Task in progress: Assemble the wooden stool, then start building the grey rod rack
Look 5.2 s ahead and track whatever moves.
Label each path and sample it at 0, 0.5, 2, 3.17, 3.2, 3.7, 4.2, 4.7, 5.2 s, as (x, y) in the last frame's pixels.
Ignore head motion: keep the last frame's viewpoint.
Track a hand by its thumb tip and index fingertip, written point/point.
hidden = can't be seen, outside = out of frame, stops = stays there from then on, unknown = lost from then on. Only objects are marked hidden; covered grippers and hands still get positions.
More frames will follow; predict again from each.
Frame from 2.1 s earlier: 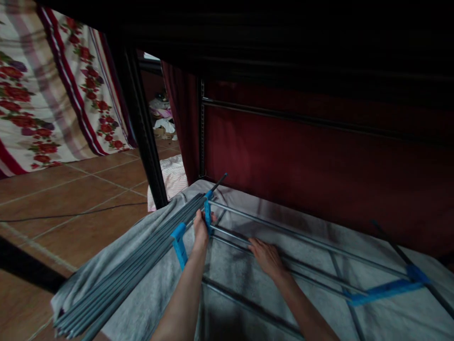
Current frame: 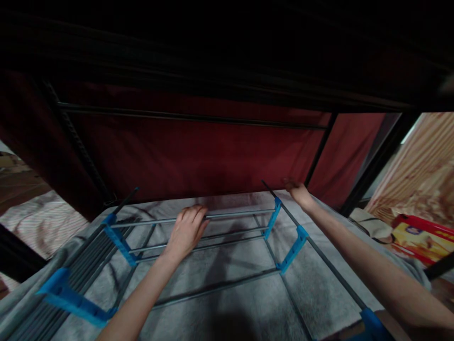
left hand: (206, 223)/(208, 211) (218, 215)/(215, 217) (218, 215)/(215, 216) (219, 214)/(215, 217) (219, 215)/(215, 217) (130, 197)/(129, 201) (125, 221)/(123, 224) (127, 223)/(125, 223) (124, 228)/(126, 225)
right hand: (281, 183)/(277, 183) (275, 197)/(270, 200) (272, 198)/(269, 201) (263, 210)/(261, 205) (263, 211)/(261, 208) (264, 212)/(262, 212) stops

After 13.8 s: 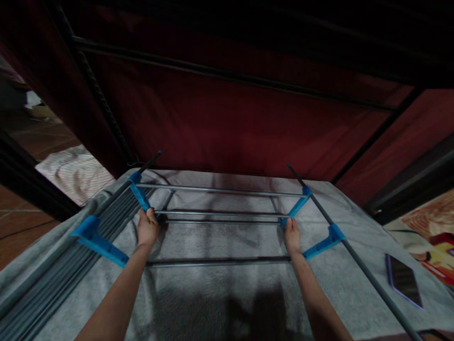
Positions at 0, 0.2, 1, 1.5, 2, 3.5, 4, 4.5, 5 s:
left hand: (151, 211)/(153, 210) (151, 212)/(153, 210) (152, 211)/(153, 209) (152, 211)/(154, 210) (154, 223)/(148, 216) unknown

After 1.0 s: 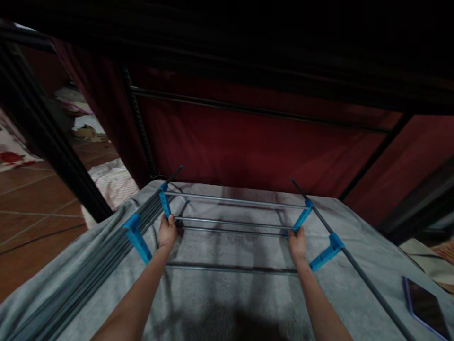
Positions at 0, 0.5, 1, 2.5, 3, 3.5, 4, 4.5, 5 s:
grey metal rod: hidden hidden hidden hidden hidden hidden (217, 217) (229, 262) (228, 275)
left hand: (172, 216)/(172, 215) (172, 216)/(173, 216) (174, 226)/(169, 220) unknown
right hand: (292, 230)/(294, 227) (291, 231)/(295, 232) (271, 252)/(277, 241) (246, 300)/(238, 289) (248, 301)/(235, 285) (249, 300)/(238, 285) (247, 297)/(238, 286) (249, 299)/(239, 286) (254, 294)/(245, 287)

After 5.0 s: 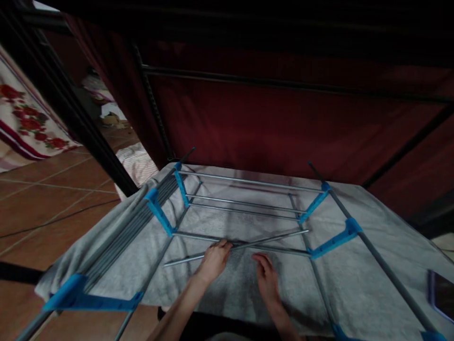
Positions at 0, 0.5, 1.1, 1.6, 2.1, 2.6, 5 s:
grey metal rod: (238, 247) (232, 254) (235, 259) stops
left hand: (227, 252)/(233, 250) (224, 263)/(234, 257) (219, 267)/(231, 259) (224, 262)/(231, 256) (226, 267)/(233, 260) (221, 237)/(225, 230) (180, 197)/(176, 192)
right hand: (260, 266)/(253, 259) (273, 268)/(270, 257) (268, 275)/(263, 264) (269, 270)/(258, 256) (267, 274)/(256, 258) (265, 271)/(258, 259) (304, 225)/(312, 218)

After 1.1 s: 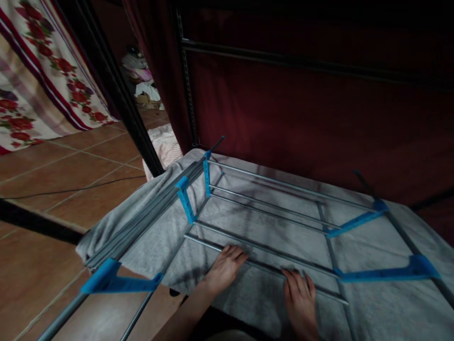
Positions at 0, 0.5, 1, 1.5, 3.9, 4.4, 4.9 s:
left hand: (237, 265)/(249, 260) (241, 261)/(248, 256) (244, 267)/(250, 261) (243, 236)/(247, 229) (203, 186)/(199, 180) (209, 189)/(210, 189) (210, 188)/(211, 188)
right hand: (287, 285)/(281, 272) (290, 281)/(279, 263) (287, 285)/(276, 265) (284, 280)/(278, 266) (334, 239)/(344, 233) (328, 235)/(338, 230) (328, 234)/(336, 229)

